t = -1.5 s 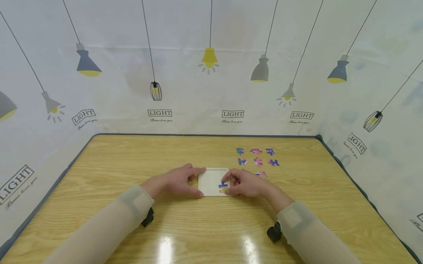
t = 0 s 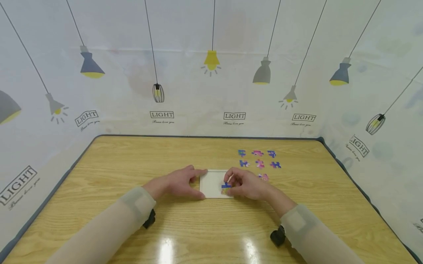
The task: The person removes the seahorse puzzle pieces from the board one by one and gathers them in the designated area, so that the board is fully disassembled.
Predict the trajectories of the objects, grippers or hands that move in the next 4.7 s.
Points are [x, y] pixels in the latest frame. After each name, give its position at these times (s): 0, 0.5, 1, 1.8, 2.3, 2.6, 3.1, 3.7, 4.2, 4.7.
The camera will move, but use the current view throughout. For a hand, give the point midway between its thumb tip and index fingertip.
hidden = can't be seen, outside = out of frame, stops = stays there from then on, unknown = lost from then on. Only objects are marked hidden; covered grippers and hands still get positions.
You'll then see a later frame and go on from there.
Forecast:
blue and yellow puzzle piece: [226, 188] [240, 175] [257, 168] [278, 177] stops
right hand: [226, 184] [238, 172] [257, 169] [276, 174] stops

